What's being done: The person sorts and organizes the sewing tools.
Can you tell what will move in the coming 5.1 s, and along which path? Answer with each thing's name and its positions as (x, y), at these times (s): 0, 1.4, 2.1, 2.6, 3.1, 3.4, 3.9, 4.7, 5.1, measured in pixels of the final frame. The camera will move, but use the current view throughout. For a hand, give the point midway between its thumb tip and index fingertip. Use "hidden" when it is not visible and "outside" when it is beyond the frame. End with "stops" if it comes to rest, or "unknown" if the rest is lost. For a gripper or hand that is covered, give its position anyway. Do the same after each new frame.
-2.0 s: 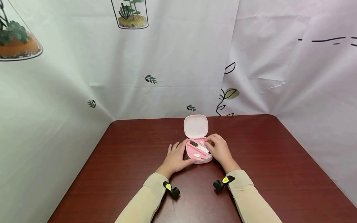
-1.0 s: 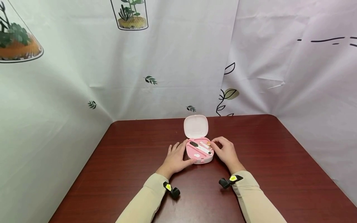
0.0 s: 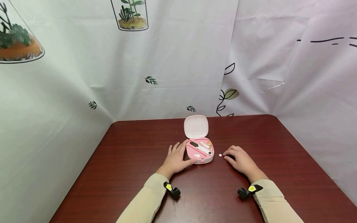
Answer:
right hand: (223, 158) (223, 156) (208, 145) (198, 151) (197, 152) (196, 152) (192, 155) (192, 155) (196, 150)

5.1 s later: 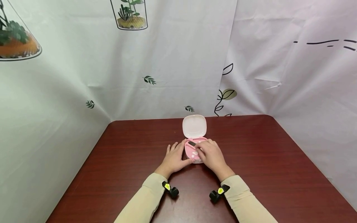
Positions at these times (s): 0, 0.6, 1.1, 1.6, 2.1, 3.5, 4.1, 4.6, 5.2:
small white button: (218, 155) (218, 155) (218, 154) hidden hidden hidden (200, 156) stops
right hand: (195, 150) (220, 147) (217, 155) (215, 156) (216, 155) (198, 156) (208, 139) (210, 130) (209, 129)

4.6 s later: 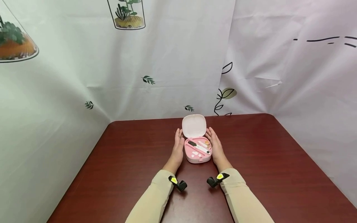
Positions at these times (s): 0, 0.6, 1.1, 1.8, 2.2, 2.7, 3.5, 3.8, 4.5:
left hand: (179, 134) (179, 133) (185, 135) (182, 137) (184, 138) (184, 139) (186, 147) (186, 150) (188, 154)
right hand: (210, 130) (209, 129) (209, 130) (206, 132) (206, 133) (205, 135) (205, 144) (206, 147) (208, 151)

